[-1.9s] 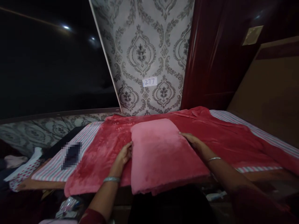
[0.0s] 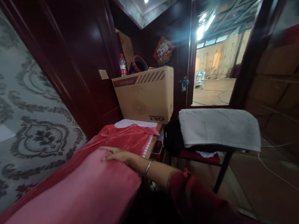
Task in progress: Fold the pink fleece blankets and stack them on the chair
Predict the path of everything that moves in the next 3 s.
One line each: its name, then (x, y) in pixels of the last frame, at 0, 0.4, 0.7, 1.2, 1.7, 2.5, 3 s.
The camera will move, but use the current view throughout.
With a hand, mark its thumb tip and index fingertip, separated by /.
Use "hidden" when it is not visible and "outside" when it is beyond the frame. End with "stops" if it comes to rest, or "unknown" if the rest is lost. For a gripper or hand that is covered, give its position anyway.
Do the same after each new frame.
folded light pink fleece blanket: (89, 193) (165, 136) (226, 106) (221, 122) (222, 119) (233, 121) (233, 121)
right hand: (101, 163)/(98, 148) (182, 96)/(175, 85) (242, 78)/(241, 68) (242, 103)/(239, 93) (243, 102)/(239, 97) (215, 126)/(204, 113) outside

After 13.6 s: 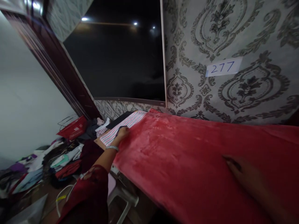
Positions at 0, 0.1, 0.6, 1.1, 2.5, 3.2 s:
coral red fleece blanket: (210, 162) (210, 162) (207, 159) (223, 181) (244, 163) (244, 166)
left hand: (128, 131)/(130, 131) (127, 132)/(128, 130) (117, 143)/(116, 145) (153, 132)/(154, 127) (208, 135)/(207, 128) (208, 135)/(207, 128)
right hand: (227, 158)/(222, 157) (227, 158)/(222, 157) (227, 159)/(222, 157) (226, 156)/(218, 151) outside outside

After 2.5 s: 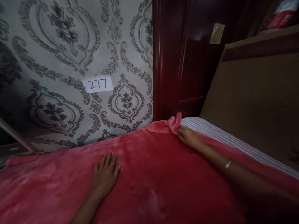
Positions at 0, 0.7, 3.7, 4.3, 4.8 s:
coral red fleece blanket: (149, 174) (150, 177) hidden (151, 180) (150, 180)
left hand: (116, 165)/(116, 155) (117, 166)/(116, 155) (120, 159)/(118, 153) stops

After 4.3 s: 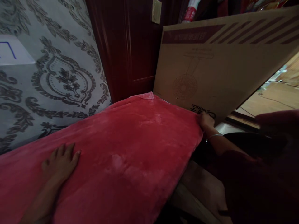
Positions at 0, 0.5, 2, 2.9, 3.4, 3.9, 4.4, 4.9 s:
right hand: (198, 117)/(199, 117) (182, 124)/(183, 119) unknown

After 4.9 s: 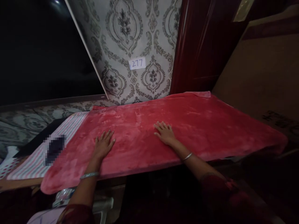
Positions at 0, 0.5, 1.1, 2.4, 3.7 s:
left hand: (113, 140)/(113, 132) (118, 132)/(116, 127) (132, 129)/(130, 124) (128, 132)/(127, 126) (136, 128)/(133, 123)
right hand: (155, 133)/(154, 126) (178, 126)/(179, 120) (171, 116)/(171, 112) (216, 108)/(216, 105) (165, 144)/(158, 136)

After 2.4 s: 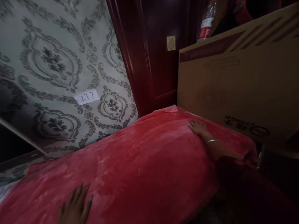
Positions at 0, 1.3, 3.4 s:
left hand: (86, 201)/(88, 187) (94, 196)/(93, 184) (88, 187)/(86, 178)
right hand: (187, 125)/(186, 121) (136, 222)/(126, 205) (156, 173)/(154, 161)

